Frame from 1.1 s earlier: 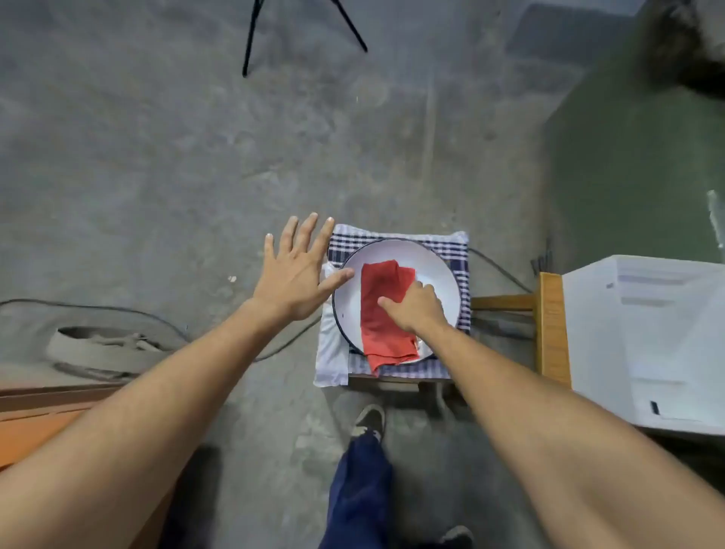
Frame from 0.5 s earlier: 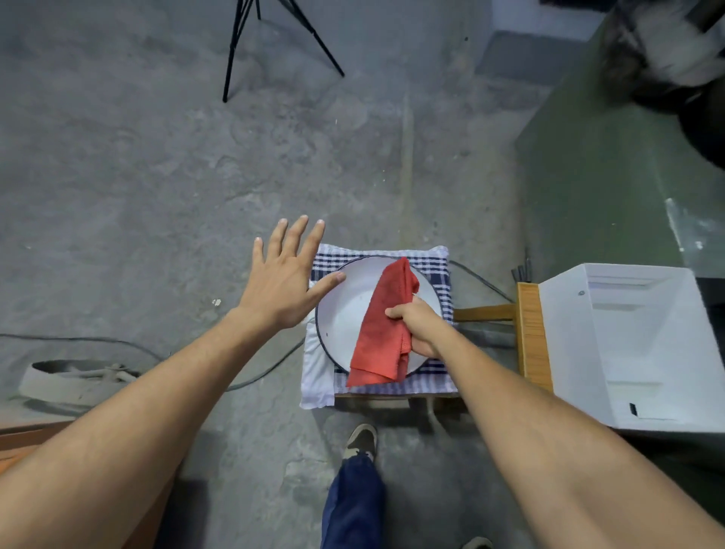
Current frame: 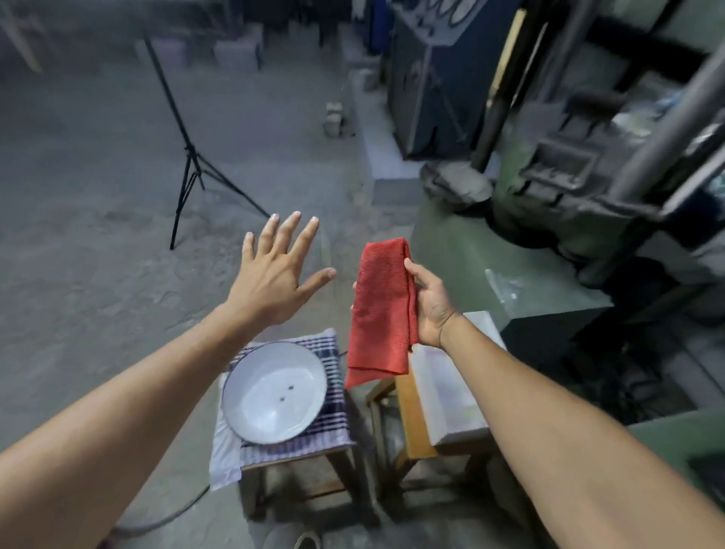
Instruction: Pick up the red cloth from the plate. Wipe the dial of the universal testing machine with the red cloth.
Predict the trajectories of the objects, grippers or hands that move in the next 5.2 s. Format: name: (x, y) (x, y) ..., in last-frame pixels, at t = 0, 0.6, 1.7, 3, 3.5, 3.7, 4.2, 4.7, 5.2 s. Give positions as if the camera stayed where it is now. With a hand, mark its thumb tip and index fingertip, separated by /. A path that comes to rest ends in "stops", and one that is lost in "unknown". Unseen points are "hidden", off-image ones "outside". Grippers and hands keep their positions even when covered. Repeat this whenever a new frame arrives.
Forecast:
red cloth: (382, 310) outside hidden hidden hidden hidden hidden hidden hidden
left hand: (334, 267)/(313, 218) outside unknown
right hand: (401, 261)/(371, 278) outside unknown

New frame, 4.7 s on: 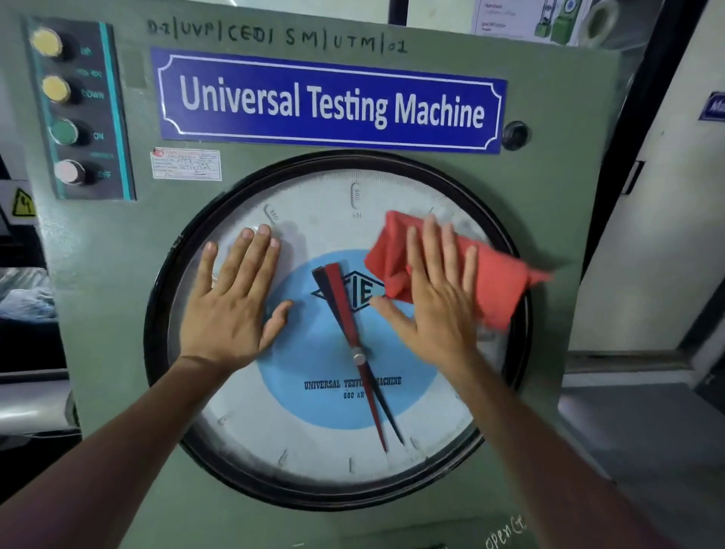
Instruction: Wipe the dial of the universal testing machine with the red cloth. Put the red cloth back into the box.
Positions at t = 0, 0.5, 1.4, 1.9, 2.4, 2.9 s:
red cloth: (451, 269) (461, 299) (505, 226) (469, 266) outside outside
left hand: (285, 296)/(266, 237) (285, 296)/(266, 237) (282, 298)/(265, 238) (290, 309)/(273, 245) outside unknown
right hand: (374, 294)/(418, 229) (411, 288)/(438, 253) (473, 217)/(493, 230) (515, 209)/(473, 218) outside outside

